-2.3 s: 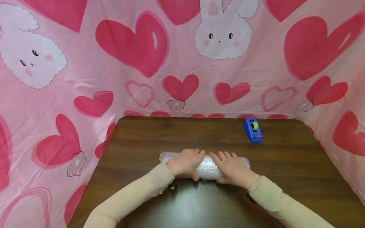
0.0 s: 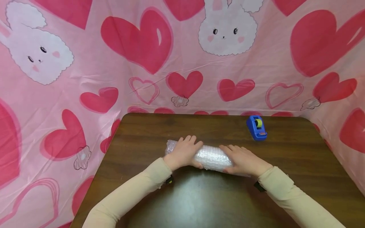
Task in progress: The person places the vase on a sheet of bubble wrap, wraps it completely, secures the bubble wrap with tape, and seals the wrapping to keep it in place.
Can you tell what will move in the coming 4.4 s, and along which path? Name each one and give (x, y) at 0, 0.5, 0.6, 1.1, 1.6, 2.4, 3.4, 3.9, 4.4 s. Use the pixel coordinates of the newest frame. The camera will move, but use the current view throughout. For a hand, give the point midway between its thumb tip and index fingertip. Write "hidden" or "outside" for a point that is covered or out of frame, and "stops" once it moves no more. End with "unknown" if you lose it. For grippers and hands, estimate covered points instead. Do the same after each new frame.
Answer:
bubble-wrapped vase: (209, 158) (208, 157) (209, 157) (208, 156) (208, 160) (212, 165) (208, 167) stops
left hand: (203, 158) (203, 158) (202, 159) (203, 158) (213, 164) (220, 183) (222, 186) (218, 187) (218, 186)
right hand: (222, 161) (220, 160) (218, 160) (217, 157) (216, 154) (215, 154) (218, 143) (265, 130) (265, 131)

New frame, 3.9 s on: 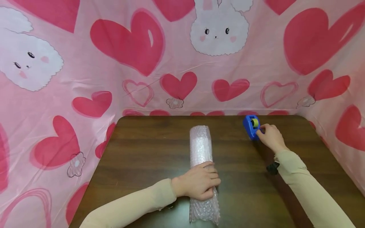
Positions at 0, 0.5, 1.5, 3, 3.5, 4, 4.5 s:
right hand: (261, 130) (262, 131) (263, 134) (268, 134) (266, 135) (261, 138) (260, 140)

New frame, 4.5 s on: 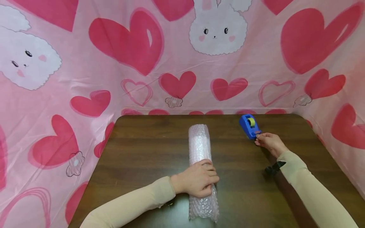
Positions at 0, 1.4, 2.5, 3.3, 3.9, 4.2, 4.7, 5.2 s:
strip of clear tape: (257, 135) (223, 143) (206, 148) (203, 148) (205, 147) (208, 150) (210, 153) (209, 154)
right hand: (258, 138) (225, 145) (206, 150) (203, 157) (205, 150) (213, 156) stops

